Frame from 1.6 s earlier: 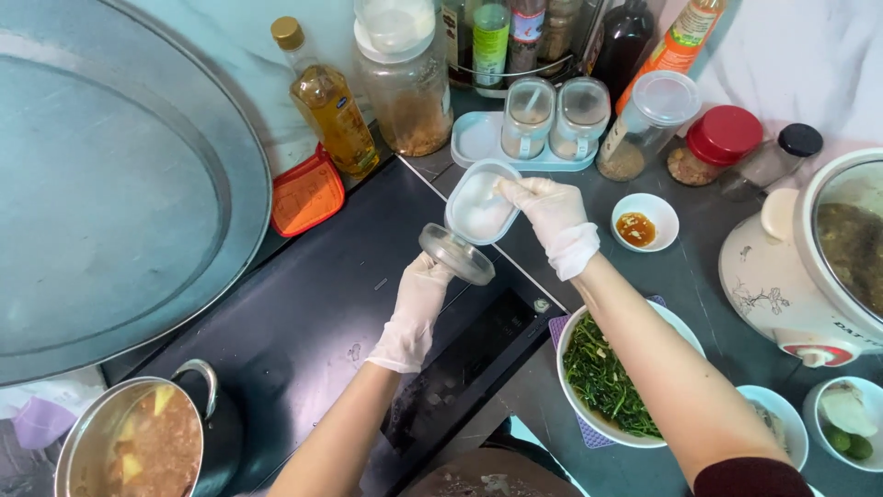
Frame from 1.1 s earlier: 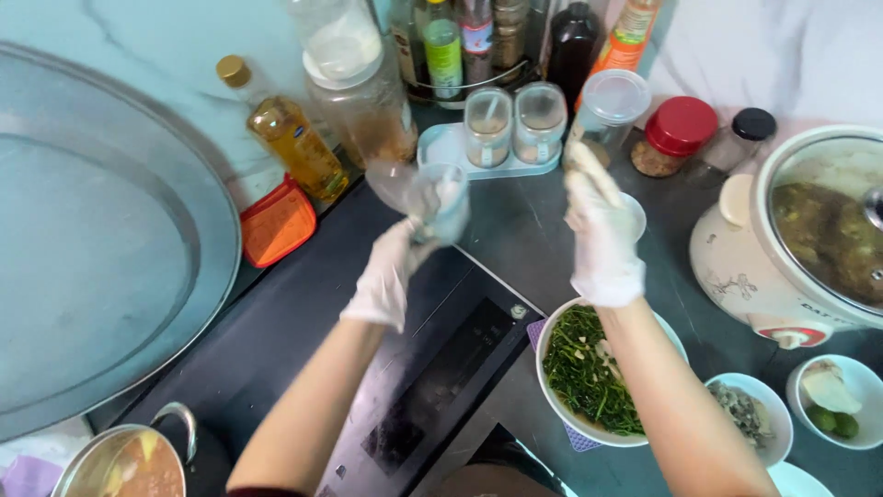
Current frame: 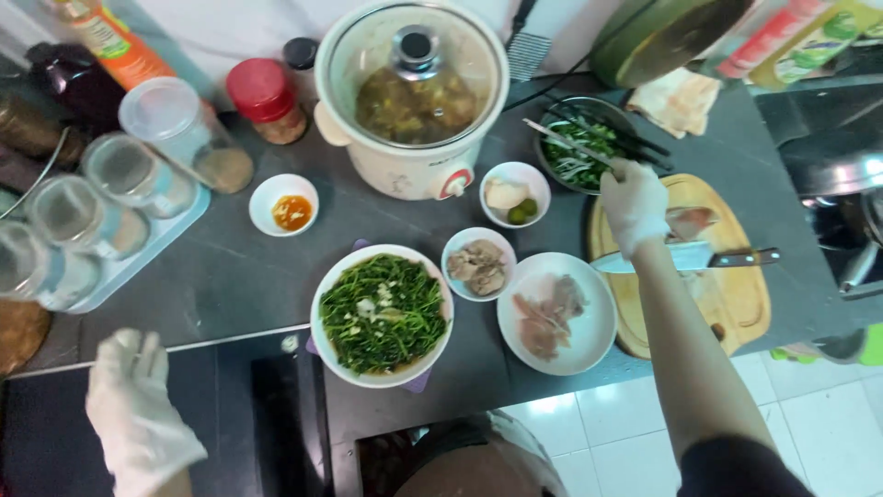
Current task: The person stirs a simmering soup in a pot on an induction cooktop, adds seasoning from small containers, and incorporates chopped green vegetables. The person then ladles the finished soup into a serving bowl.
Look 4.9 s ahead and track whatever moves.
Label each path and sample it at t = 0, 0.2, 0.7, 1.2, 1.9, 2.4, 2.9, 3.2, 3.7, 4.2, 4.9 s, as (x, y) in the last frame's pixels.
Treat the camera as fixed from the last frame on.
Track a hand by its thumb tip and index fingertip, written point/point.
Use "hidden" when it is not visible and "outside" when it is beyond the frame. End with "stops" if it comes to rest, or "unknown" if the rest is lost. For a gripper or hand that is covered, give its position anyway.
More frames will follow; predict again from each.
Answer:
black chopsticks: (607, 134) (607, 134) (599, 118) (697, 220) (646, 207) (645, 209) (645, 209) (645, 209) (634, 215) (649, 212) (697, 202)
metal chopsticks: (568, 144) (566, 140) (582, 156) (582, 156) (582, 156) (574, 154) (678, 242) (663, 233) (685, 215) stops
stainless steel bowl: (585, 145) (585, 145) (585, 145) (585, 145) (585, 145) (585, 145) (585, 145) (585, 145) (585, 145) (588, 148) (629, 155)
chopped green herbs: (579, 152) (579, 152) (579, 152) (579, 152) (579, 152) (579, 152) (579, 152) (579, 152) (579, 152) (584, 150) (623, 159)
left hand: (115, 346)/(128, 334) (185, 350)/(183, 345) (223, 346)/(225, 344) (235, 352)/(248, 341) (324, 322)/(334, 315) (329, 323)/(337, 319) (338, 321)/(351, 316) (343, 323)/(354, 316) (577, 234)/(571, 246) (608, 168)/(601, 199) (627, 218)/(601, 211)
right hand: (612, 178)/(605, 185) (600, 163)/(611, 135) (607, 145)/(608, 126) (713, 229)/(705, 220) (678, 213)/(669, 198) (600, 177)/(600, 160) (711, 234)/(704, 225) (708, 229)/(705, 219) (680, 169)/(698, 196) (680, 187)/(706, 190) (733, 195)/(742, 189)

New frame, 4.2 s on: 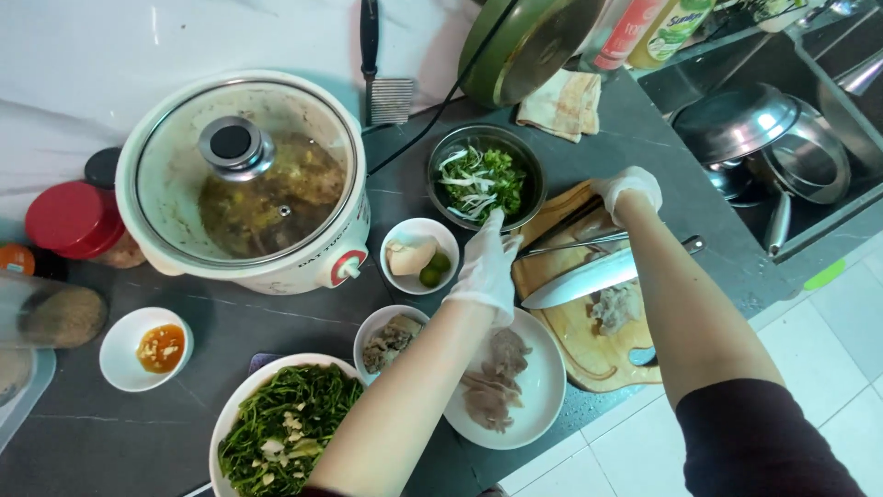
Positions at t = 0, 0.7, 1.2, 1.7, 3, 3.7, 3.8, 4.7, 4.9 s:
black chopsticks: (568, 222) (612, 201) hidden hidden outside hidden hidden outside hidden
stainless steel bowl: (484, 179) (534, 166) (450, 355) outside outside outside outside outside outside
chopped green herbs: (481, 182) (530, 171) (462, 345) outside outside outside outside outside outside
left hand: (506, 204)/(511, 232) (549, 235)/(523, 231) (418, 478)/outside unknown
right hand: (590, 191)/(617, 187) (643, 187)/(651, 177) unknown

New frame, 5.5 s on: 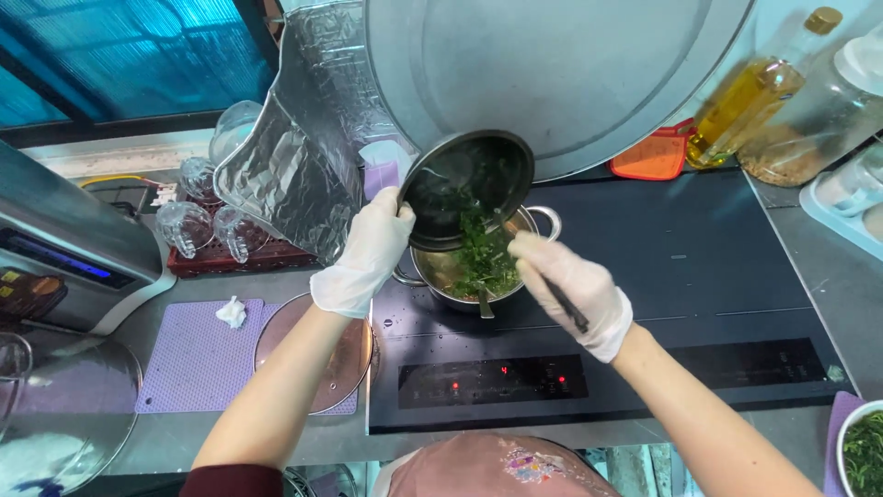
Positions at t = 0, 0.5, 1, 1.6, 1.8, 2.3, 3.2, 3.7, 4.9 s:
black chopsticks: (541, 269) (533, 257) (536, 259) (540, 276) (552, 276) (539, 292) (636, 281) (584, 240) (537, 217)
stainless steel bowl: (465, 189) (479, 196) (478, 199) (477, 198) (474, 193) (462, 190) (378, 210) (388, 224) (392, 223)
left hand: (406, 204)/(406, 204) (412, 224)/(415, 209) (415, 229)/(412, 224) (411, 230)/(410, 224) (407, 228)/(407, 223) (400, 222)/(401, 213) (342, 277)/(347, 258) (363, 288)/(358, 277) (362, 274)/(358, 270)
right hand: (514, 266)/(509, 245) (512, 253)/(503, 240) (516, 263)/(508, 244) (517, 262)/(509, 247) (525, 262)/(518, 247) (511, 282)/(503, 264) (600, 303)/(603, 274) (562, 269)/(558, 249) (558, 236)/(527, 220)

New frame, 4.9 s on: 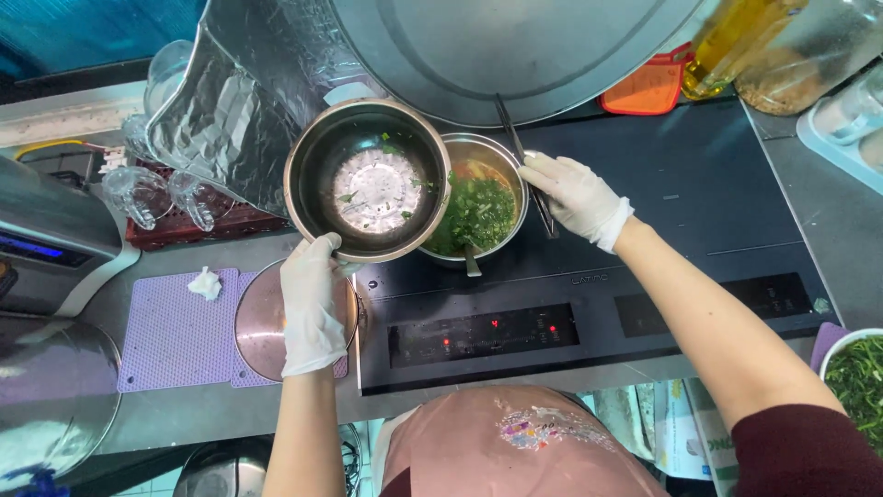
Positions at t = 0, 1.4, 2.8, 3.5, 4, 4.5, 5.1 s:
black chopsticks: (526, 166) (476, 176) stops
stainless steel bowl: (367, 181) (359, 172) (360, 167) (362, 166) (430, 182) (412, 169) (403, 155)
metal ladle: (470, 261) (480, 217) (489, 213) (497, 196) (415, 153) (422, 145) (440, 185)
left hand: (340, 239)/(335, 235) (303, 223)/(311, 221) (309, 197)/(311, 219) (310, 194)/(307, 214) (364, 193)/(367, 198) (354, 186)/(357, 197) (350, 165)/(343, 186)
right hand: (548, 185)/(515, 169) (502, 256)/(491, 252) (544, 191)/(531, 199) (589, 142)/(560, 160) (453, 88)/(456, 130) (475, 121)/(470, 127) (515, 214)/(503, 208)

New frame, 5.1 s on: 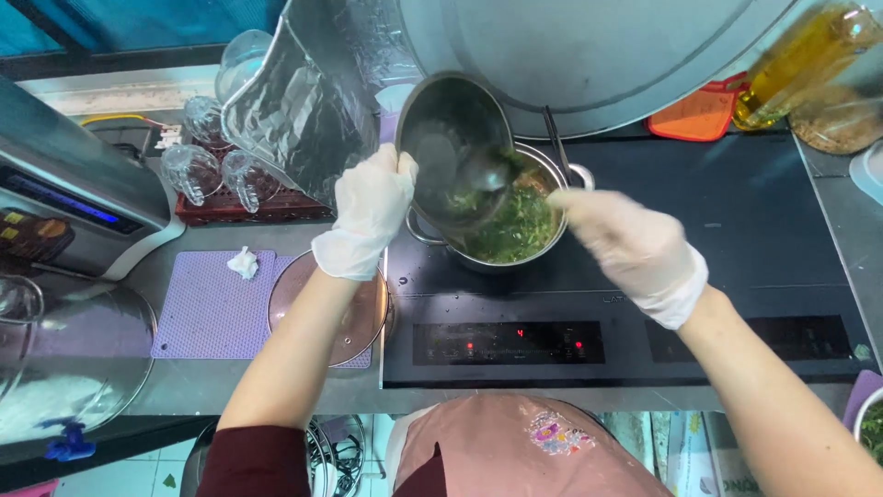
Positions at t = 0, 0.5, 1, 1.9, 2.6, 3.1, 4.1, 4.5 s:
stainless steel bowl: (454, 152) (441, 126) (440, 128) (432, 138) (467, 166) (468, 163) (495, 126) (477, 120)
metal ladle: (499, 179) (501, 224) (505, 222) (544, 187) (510, 157) (495, 152) (550, 181) (541, 212)
left hand: (402, 156)/(393, 177) (387, 138)/(381, 159) (385, 141)/(382, 160) (381, 153)/(376, 172) (414, 169)/(407, 181) (415, 163)/(407, 175) (425, 150)/(413, 161) (411, 137)/(401, 154)
right hand: (571, 214)/(558, 208) (568, 195)/(553, 205) (557, 185)/(546, 198) (652, 122)/(624, 149) (581, 86)/(562, 113) (547, 100)/(533, 127) (600, 248)/(587, 232) (564, 243)/(562, 233)

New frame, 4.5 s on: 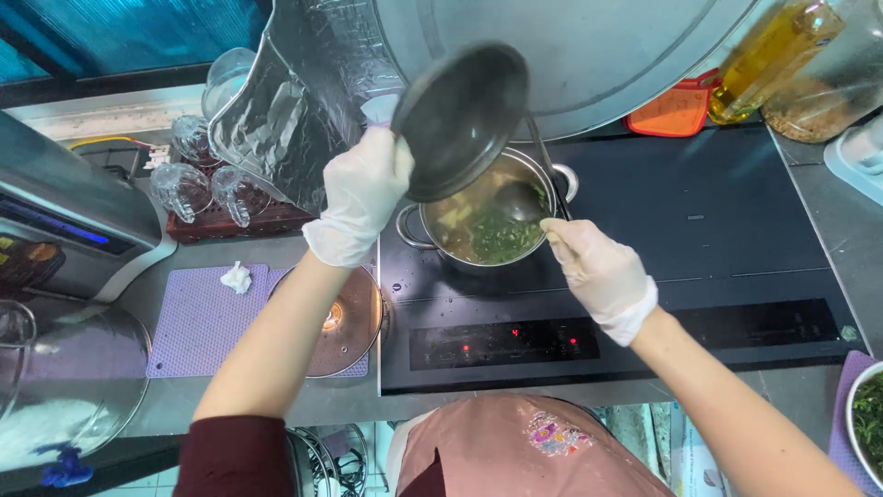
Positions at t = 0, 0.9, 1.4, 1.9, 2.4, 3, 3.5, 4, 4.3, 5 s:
stainless steel bowl: (459, 121) (387, 151) (392, 150) (392, 153) (390, 151) (396, 155) (391, 158) (381, 163) (378, 164) (383, 175)
metal ladle: (526, 207) (512, 192) (523, 225) (514, 217) (520, 210) (521, 200) (499, 212) (487, 203) (492, 194) (502, 208)
left hand: (396, 140)/(388, 157) (335, 191)/(342, 192) (342, 190)/(351, 196) (341, 195)/(349, 198) (340, 194)/(348, 196) (344, 193)/(352, 195) (338, 199)/(346, 200) (330, 204)/(342, 209) (332, 207)/(344, 213) (330, 220)/(338, 221)
right hand: (550, 236)/(548, 226) (530, 215)/(520, 207) (531, 227)/(530, 235) (545, 222)/(534, 224) (523, 242)/(512, 229) (526, 229)/(519, 225) (499, 261)/(508, 260) (505, 206)/(502, 202) (531, 217)/(527, 208) (539, 227)/(530, 217)

